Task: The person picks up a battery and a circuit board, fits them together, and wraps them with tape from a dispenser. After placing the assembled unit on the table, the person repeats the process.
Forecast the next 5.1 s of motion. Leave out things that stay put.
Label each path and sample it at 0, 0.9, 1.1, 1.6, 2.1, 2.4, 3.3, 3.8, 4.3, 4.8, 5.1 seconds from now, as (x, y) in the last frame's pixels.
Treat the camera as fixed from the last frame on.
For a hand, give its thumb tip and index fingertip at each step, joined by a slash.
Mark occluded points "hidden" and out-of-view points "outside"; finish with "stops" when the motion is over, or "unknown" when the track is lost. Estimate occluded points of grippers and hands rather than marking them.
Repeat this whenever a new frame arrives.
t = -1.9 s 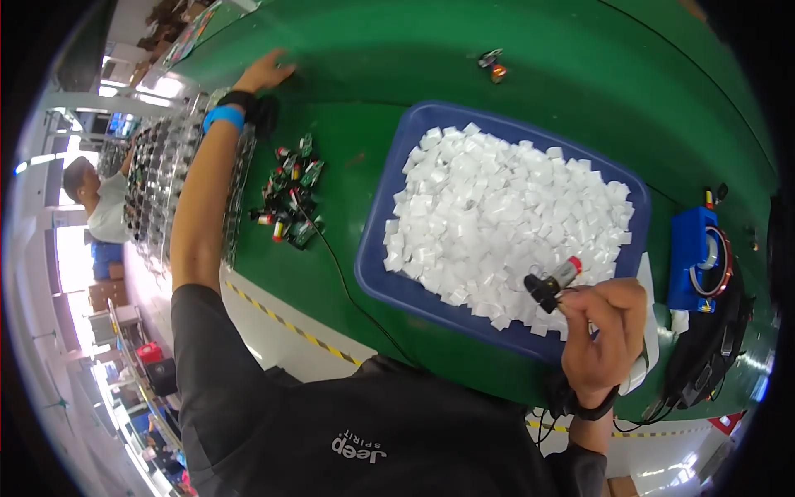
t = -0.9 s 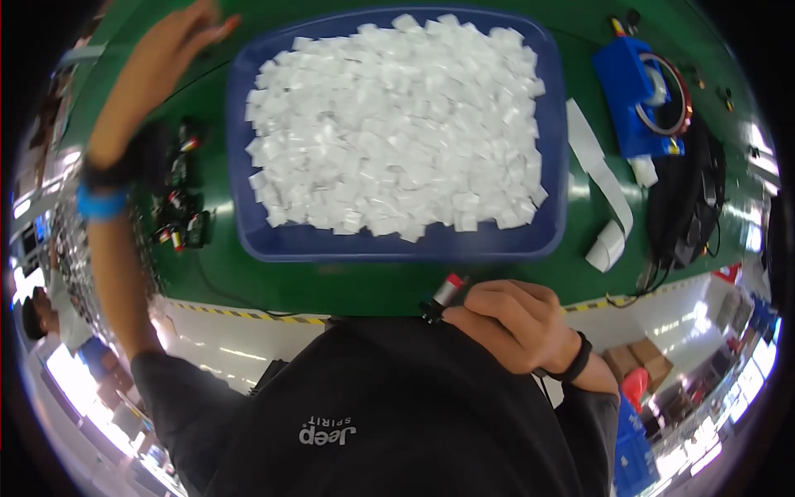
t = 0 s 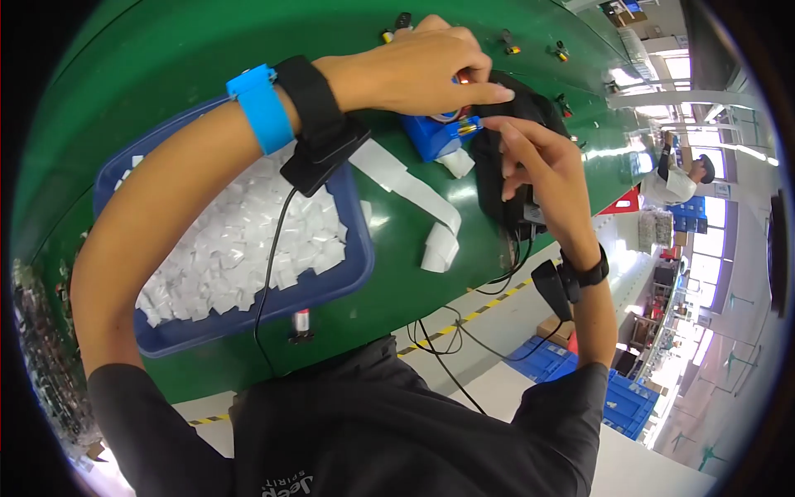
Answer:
battery and circuit board unit: (301, 326) (301, 326) (301, 326) (301, 326) (301, 326) (301, 326) (301, 326) (299, 343) (271, 354) (261, 345) (264, 346)
amber tape roll: (455, 99) (461, 98) (458, 90) (476, 94) (474, 97) (473, 102) (453, 100) stops
strip of amber tape: hidden hidden hidden (501, 140) (484, 152) (478, 151) hidden hidden (298, 354) (284, 348) (278, 350)
left hand: (489, 93)/(466, 76) (495, 103)/(464, 80) (496, 89)/(470, 50) (500, 136)/(469, 43) (484, 133)/(469, 53) (492, 136)/(475, 56) (305, 364)/(287, 360) (311, 351)/(290, 327) (282, 362)/(274, 334) (272, 358)/(267, 332) (271, 357)/(267, 333)
right hand: (508, 136)/(489, 134) (476, 126)/(474, 127) (478, 123)/(474, 128) (507, 152)/(493, 155) (490, 165)/(479, 159) (482, 162)/(473, 159) (346, 338)/(334, 317) (345, 350)/(330, 334) (311, 365)/(287, 262) (304, 356)/(275, 268) (298, 359)/(272, 275)

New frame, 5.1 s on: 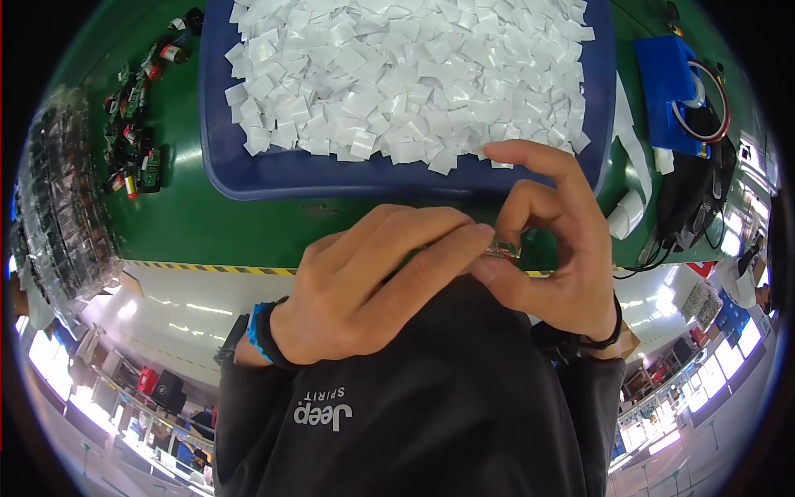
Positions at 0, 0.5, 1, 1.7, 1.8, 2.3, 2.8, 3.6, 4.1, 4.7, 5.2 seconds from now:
battery and circuit board unit: (494, 250) (452, 254) (438, 230) outside outside hidden hidden hidden hidden hidden hidden
battery and circuit board unit: hidden hidden hidden outside hidden (468, 51) (461, 69) (452, 95) (449, 84) (454, 101) (455, 55)
left hand: (431, 254)/(469, 225) (439, 281)/(459, 229) (430, 241)/(443, 204) outside unknown
right hand: (480, 271)/(496, 151) (474, 292)/(490, 157) (465, 235)/(465, 189) (530, 116)/(541, 60) (558, 92)/(577, 39) (499, 97)/(487, 72) (486, 119)/(493, 92) (483, 127)/(473, 55) (490, 125)/(495, 67) (470, 147)/(496, 111) (495, 113)/(515, 93)

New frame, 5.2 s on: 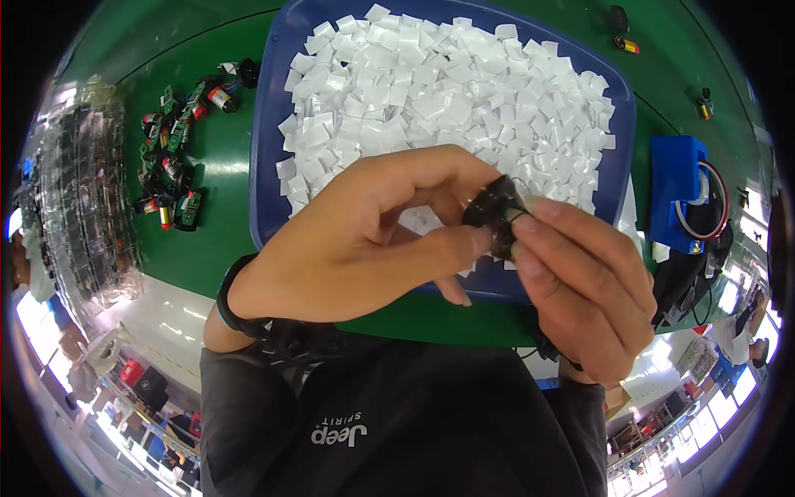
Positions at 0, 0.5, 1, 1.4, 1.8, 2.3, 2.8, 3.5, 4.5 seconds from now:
battery and circuit board unit: (496, 214) (502, 225) (496, 217) (509, 249) (527, 242) outside outside outside outside
battery and circuit board unit: (622, 32) (622, 32) (622, 32) (622, 32) (622, 32) (622, 32) outside (497, 196) (517, 234)
left hand: (468, 243)/(506, 190) (475, 265)/(494, 196) (475, 244)/(462, 162) (473, 258)/(509, 206) (476, 252)/(501, 205) outside outside (437, 215)/(452, 215) (461, 250)/(483, 181)
right hand: (516, 251)/(534, 247) (526, 240)/(545, 242) (492, 293)/(538, 229) (509, 275)/(532, 239) (519, 256)/(503, 226) (526, 246)/(519, 200) (518, 239)/(522, 200) (512, 230)/(524, 211) (522, 242)/(533, 199)

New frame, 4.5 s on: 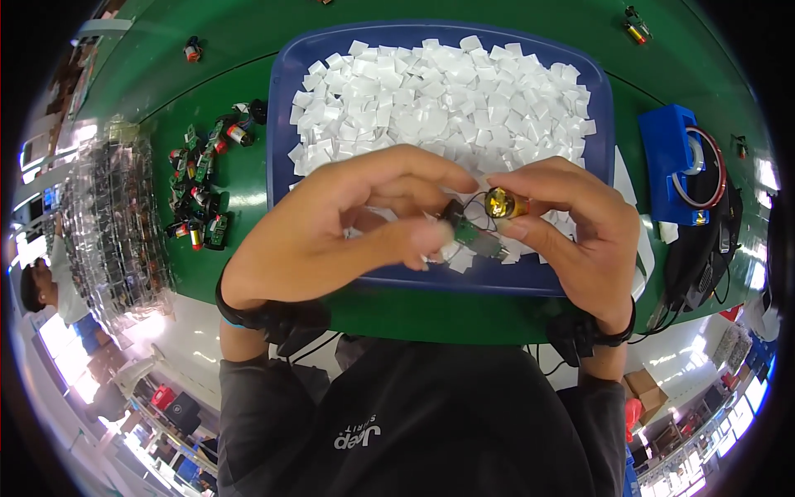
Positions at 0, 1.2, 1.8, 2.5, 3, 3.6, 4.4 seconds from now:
battery and circuit board unit: (484, 219) (465, 208) (477, 191) (493, 199) (403, 10) (325, 13) (232, 35)
battery and circuit board unit: (244, 125) (244, 125) (244, 125) (244, 125) (245, 122) (246, 119) (493, 185)
left hand: (437, 238)/(456, 179) (454, 216)/(485, 177) (470, 224)/(475, 172) (461, 231)/(475, 166) (396, 36)/(391, 11) (238, 112)/(243, 88) (456, 210)/(489, 162)
right hand: (502, 230)/(503, 188) (495, 243)/(504, 236) (511, 214)/(536, 191) (510, 219)/(507, 192) (545, 200)/(502, 187) (512, 225)/(492, 201) (513, 207)/(524, 195)

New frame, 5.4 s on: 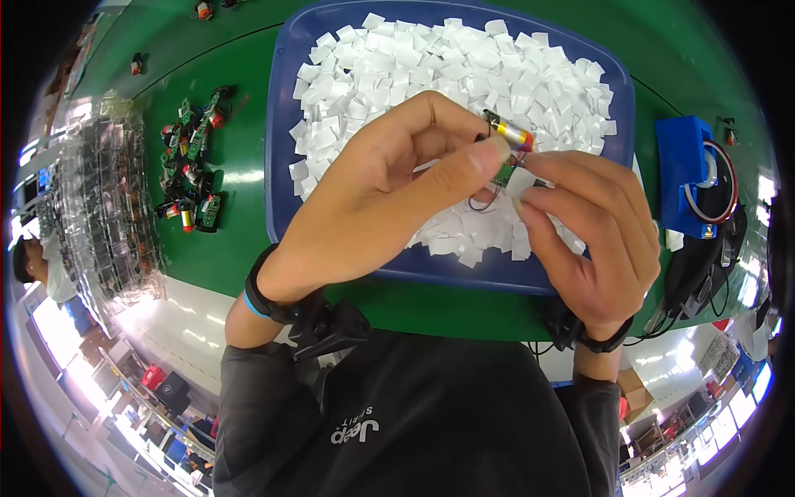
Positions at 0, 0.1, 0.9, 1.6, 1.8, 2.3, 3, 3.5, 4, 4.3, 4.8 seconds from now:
battery and circuit board unit: (507, 149) (510, 148) (535, 198) (497, 208) (495, 202) (505, 200) (517, 194) (529, 208) outside outside outside
battery and circuit board unit: (631, 11) (631, 11) (631, 11) (631, 11) (631, 11) (631, 11) (631, 11) (631, 11) (631, 11) outside (470, 146)
left hand: (491, 175)/(495, 135) (493, 172)/(493, 138) (479, 218)/(487, 195) (469, 188)/(496, 171) (466, 218)/(495, 177) (498, 236)/(523, 178) (508, 229)/(510, 154) (502, 221)/(533, 173) outside outside (453, 159)/(495, 88)
right hand: (527, 201)/(546, 191) (530, 201)/(548, 192) (535, 207)/(542, 174) (507, 239)/(538, 226) (504, 229)/(534, 209) (529, 217)/(537, 197) (533, 235)/(559, 203) (540, 221)/(528, 219) (518, 236)/(515, 176) (520, 217)/(530, 145) (526, 212)/(543, 144)

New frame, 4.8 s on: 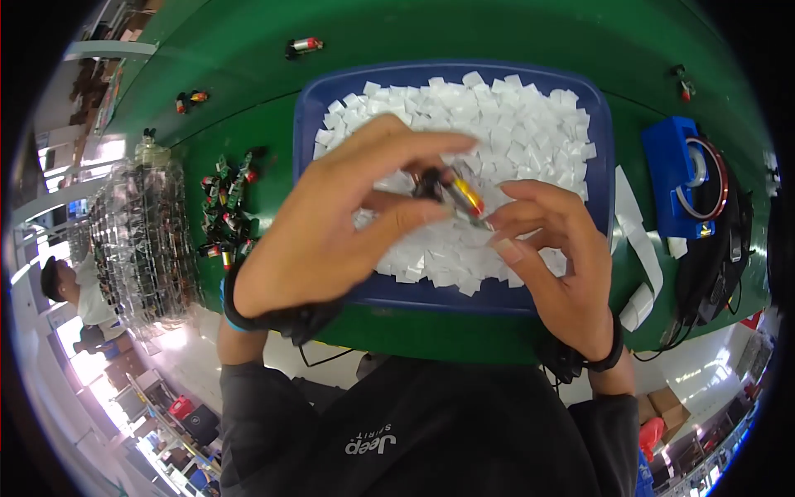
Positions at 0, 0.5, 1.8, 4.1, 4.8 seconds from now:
battery and circuit board unit: (452, 194) (463, 212) (492, 219) (482, 221) (470, 254)
left hand: (433, 207)/(459, 146) (441, 252)/(458, 237) (467, 238)/(468, 210) (469, 251)/(471, 194) (470, 273)/(483, 234)
right hand: (504, 243)/(512, 183) (501, 244)/(488, 225) (538, 213)/(543, 173) (500, 248)/(510, 226) (495, 266)/(501, 230)

